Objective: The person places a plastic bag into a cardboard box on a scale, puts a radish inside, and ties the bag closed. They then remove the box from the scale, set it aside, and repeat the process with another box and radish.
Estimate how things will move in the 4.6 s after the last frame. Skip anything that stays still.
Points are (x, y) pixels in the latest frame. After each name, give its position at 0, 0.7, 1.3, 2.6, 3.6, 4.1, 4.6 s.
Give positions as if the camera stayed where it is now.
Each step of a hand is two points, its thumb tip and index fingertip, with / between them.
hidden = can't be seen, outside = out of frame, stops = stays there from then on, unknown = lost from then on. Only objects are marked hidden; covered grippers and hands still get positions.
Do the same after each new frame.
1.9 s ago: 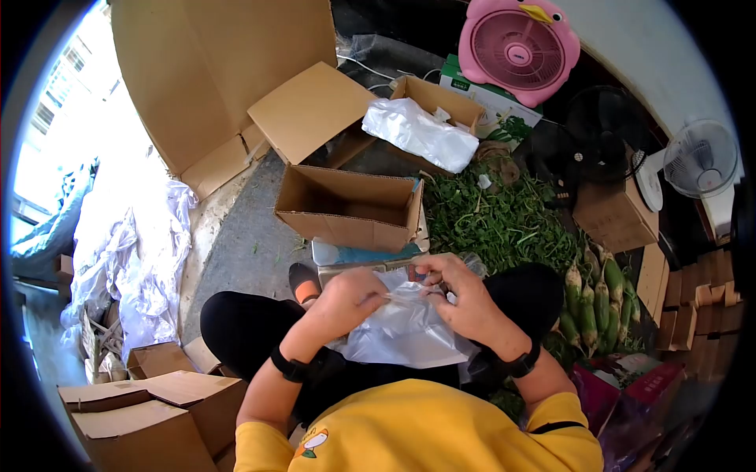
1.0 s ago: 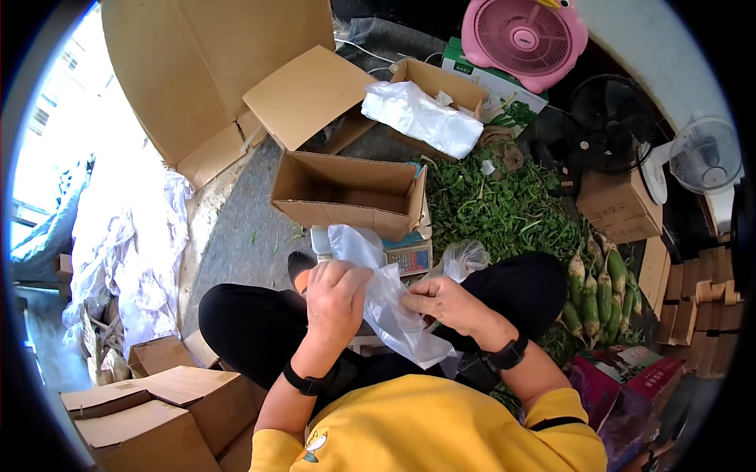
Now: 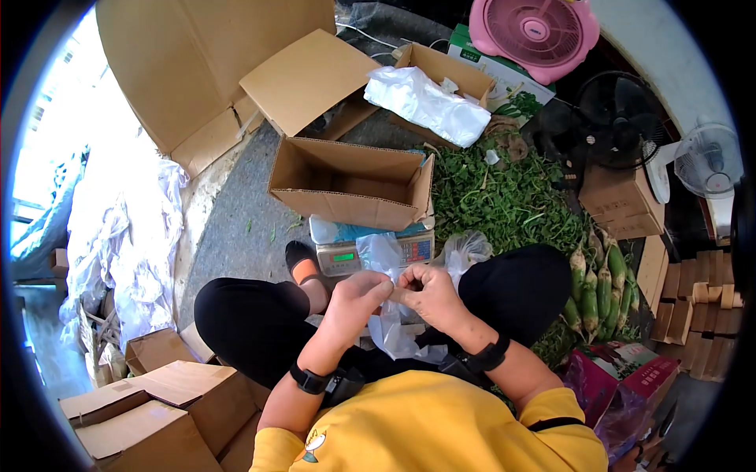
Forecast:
translucent plastic bag: (390, 301) (385, 295) (388, 290) (368, 216) (349, 180) (351, 174) (360, 179)
left hand: (386, 283)/(389, 281) (375, 272)/(378, 276) (371, 267)/(376, 271) (300, 164)/(305, 133) (281, 126)/(283, 125) (265, 150)/(267, 126) (287, 204)/(278, 150)
right hand: (388, 290)/(400, 288) (394, 274)/(395, 278) (392, 276)/(393, 279) (408, 175)/(420, 159) (421, 137)/(426, 150) (446, 162)/(445, 148) (443, 234)/(443, 233)

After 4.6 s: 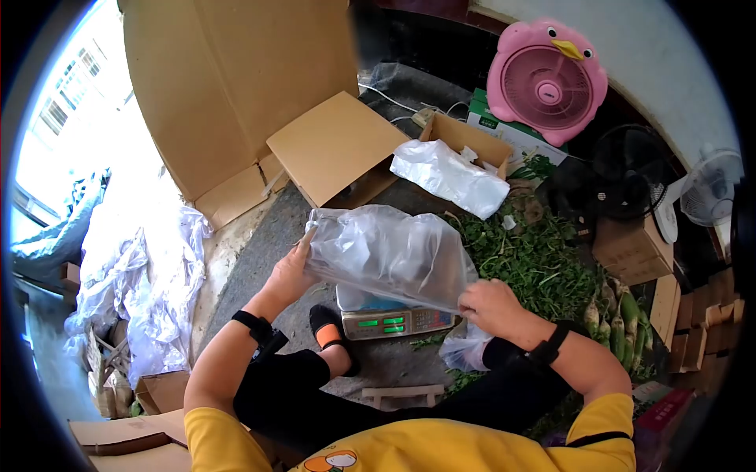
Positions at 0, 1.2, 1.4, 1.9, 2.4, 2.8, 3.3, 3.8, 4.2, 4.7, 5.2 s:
translucent plastic bag: (390, 256) (399, 270) (387, 273) (388, 278) (402, 270) (410, 268) (406, 280) (405, 271) (417, 274) (407, 272) (410, 270)
narrow open cardboard box: (387, 257) (399, 277) (390, 279) (396, 279) (406, 279) (410, 284) (406, 287) (407, 278) (421, 281) (412, 281) (414, 280)
left hand: (320, 276)/(312, 224) (333, 292)/(328, 294) (332, 291)/(328, 289) (305, 248)/(301, 235) (387, 289)/(402, 259) (400, 275)/(416, 259) (378, 289)/(375, 288) (367, 268)/(370, 261) (398, 293)/(419, 277) (436, 283)/(444, 269) (431, 287)/(437, 272)
right hand: (468, 309)/(468, 307) (469, 217)/(476, 218) (438, 270)/(437, 249) (466, 254)/(462, 241) (463, 250)/(457, 235) (429, 287)/(431, 270) (441, 290)/(445, 279) (459, 284)/(457, 281) (471, 252)/(469, 241) (468, 260)/(451, 243) (467, 259)/(453, 242)

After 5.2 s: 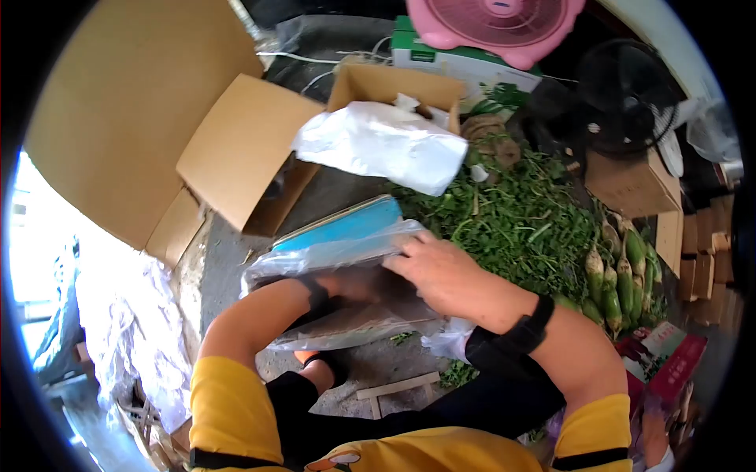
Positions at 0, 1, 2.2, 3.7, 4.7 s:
translucent plastic bag: (354, 287) (334, 319) (348, 281) (346, 279) (304, 312)
narrow open cardboard box: (360, 301) (335, 323) (357, 289) (359, 288) (319, 299)
green radish: hidden (579, 316) (579, 316) (588, 313) (346, 379)
left hand: (384, 304)/(392, 274) (333, 367)/(328, 333) (314, 343)/(308, 316) (326, 341)/(310, 311) (284, 361)/(283, 330)
right hand: (416, 276)/(392, 258) (454, 200)/(458, 186) (553, 356)/(552, 356) (620, 307)/(615, 304) (275, 408)/(304, 392)

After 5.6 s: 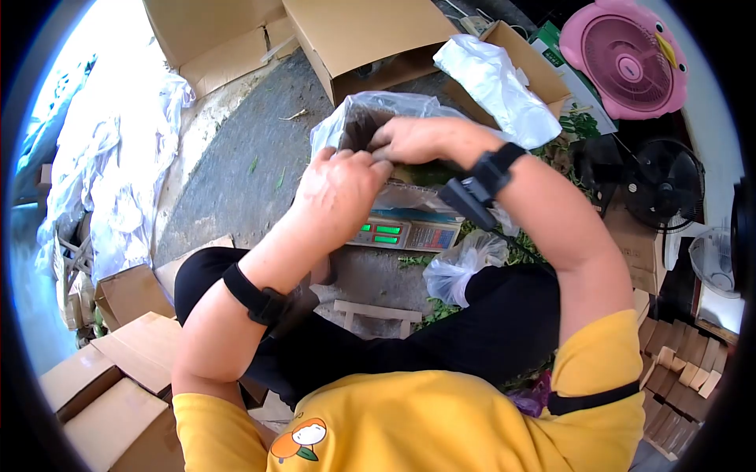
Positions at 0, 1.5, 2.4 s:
translucent plastic bag: (384, 136) (449, 152) (495, 168)
narrow open cardboard box: (402, 171) (419, 176) (419, 176)
left hand: (365, 182)/(382, 166) (326, 90)/(322, 95) (496, 148)/(509, 98)
right hand: (377, 157)/(370, 146) (588, 151)/(573, 161) (540, 183)/(500, 77)

